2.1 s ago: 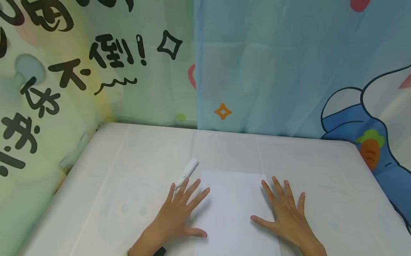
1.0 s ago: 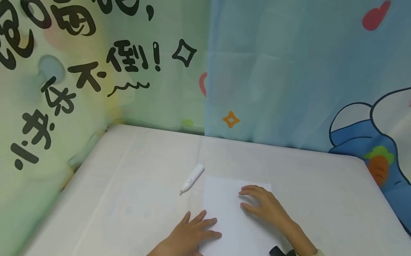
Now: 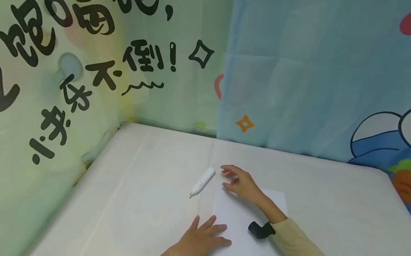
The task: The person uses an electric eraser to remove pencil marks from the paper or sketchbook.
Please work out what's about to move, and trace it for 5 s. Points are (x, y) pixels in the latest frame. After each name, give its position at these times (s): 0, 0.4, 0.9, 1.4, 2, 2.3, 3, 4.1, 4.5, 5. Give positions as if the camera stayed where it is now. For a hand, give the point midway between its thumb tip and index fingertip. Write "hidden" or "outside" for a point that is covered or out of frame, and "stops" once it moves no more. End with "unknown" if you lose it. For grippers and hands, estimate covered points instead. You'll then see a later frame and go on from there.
white electric eraser: (204, 182) (204, 182) (203, 184) (206, 181) (212, 174) (218, 168) (230, 171) (264, 181) (280, 186) (290, 188)
right hand: (235, 173) (225, 172) (218, 176) (221, 177) (226, 171) (231, 165) (243, 165) (273, 178) (287, 182) (296, 185)

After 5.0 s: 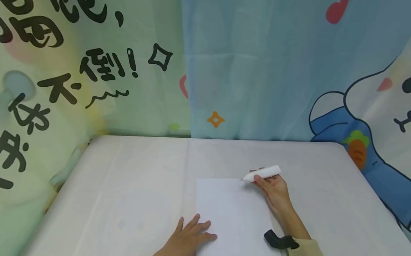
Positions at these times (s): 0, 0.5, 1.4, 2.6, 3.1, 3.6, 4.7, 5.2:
white electric eraser: (262, 174) (263, 175) (257, 176) (256, 177) stops
right hand: (267, 170) (266, 171) (263, 174) (261, 176) (260, 177) (260, 177) stops

